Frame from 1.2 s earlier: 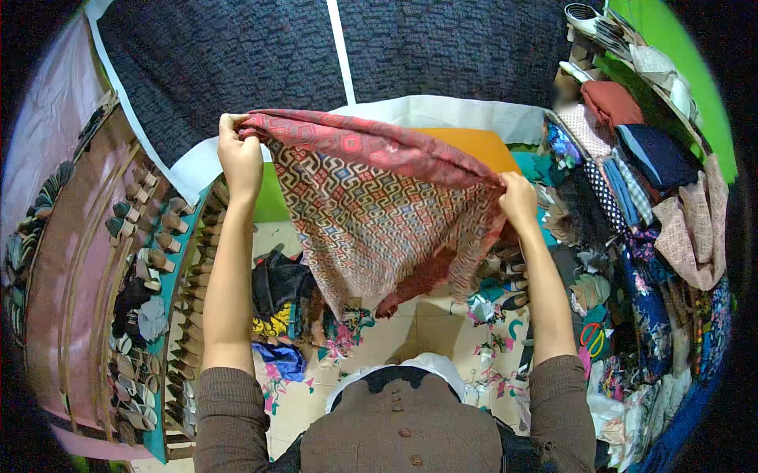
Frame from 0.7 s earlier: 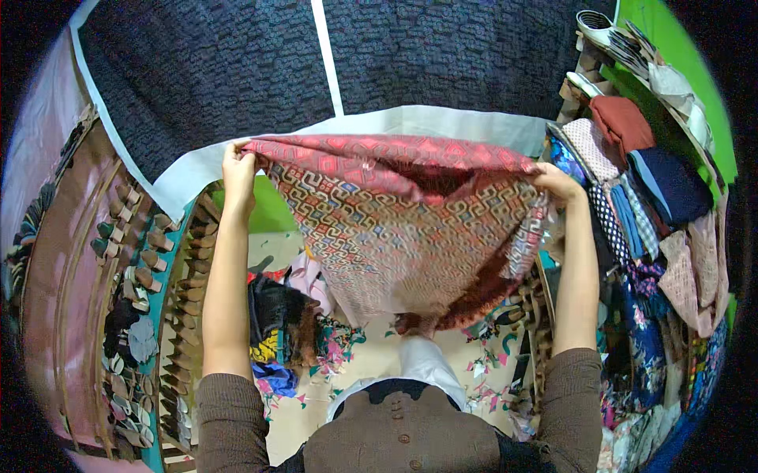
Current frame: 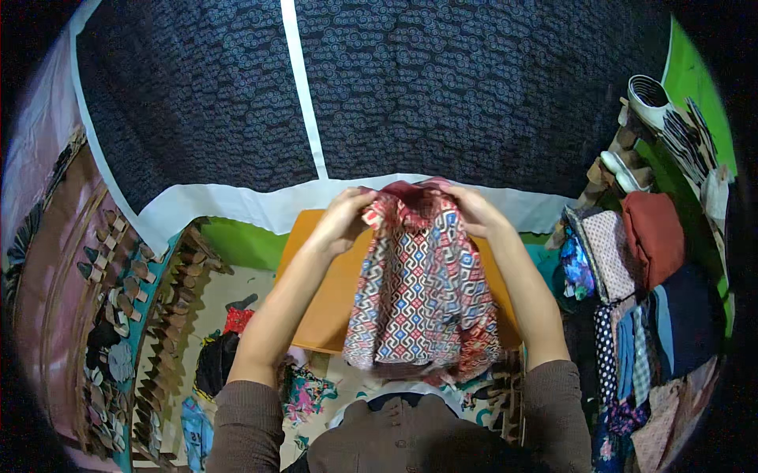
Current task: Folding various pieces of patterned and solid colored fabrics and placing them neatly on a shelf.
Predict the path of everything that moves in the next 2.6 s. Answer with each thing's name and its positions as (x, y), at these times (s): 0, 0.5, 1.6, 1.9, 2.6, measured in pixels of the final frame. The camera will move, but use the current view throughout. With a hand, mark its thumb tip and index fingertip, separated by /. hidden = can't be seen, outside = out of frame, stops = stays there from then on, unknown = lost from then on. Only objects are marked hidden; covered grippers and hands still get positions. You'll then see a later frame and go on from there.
red multicolor geometric patterned fabric: (419, 281) (389, 331) (300, 421) (313, 398) (398, 246)
left hand: (372, 194)/(374, 196) (362, 290)/(359, 246) (233, 367)/(242, 350) (248, 335)/(254, 317) (359, 150)/(362, 144)
right hand: (441, 187)/(430, 196) (381, 262)/(358, 247) (354, 399)/(350, 367) (402, 354)/(391, 341) (440, 170)/(444, 156)

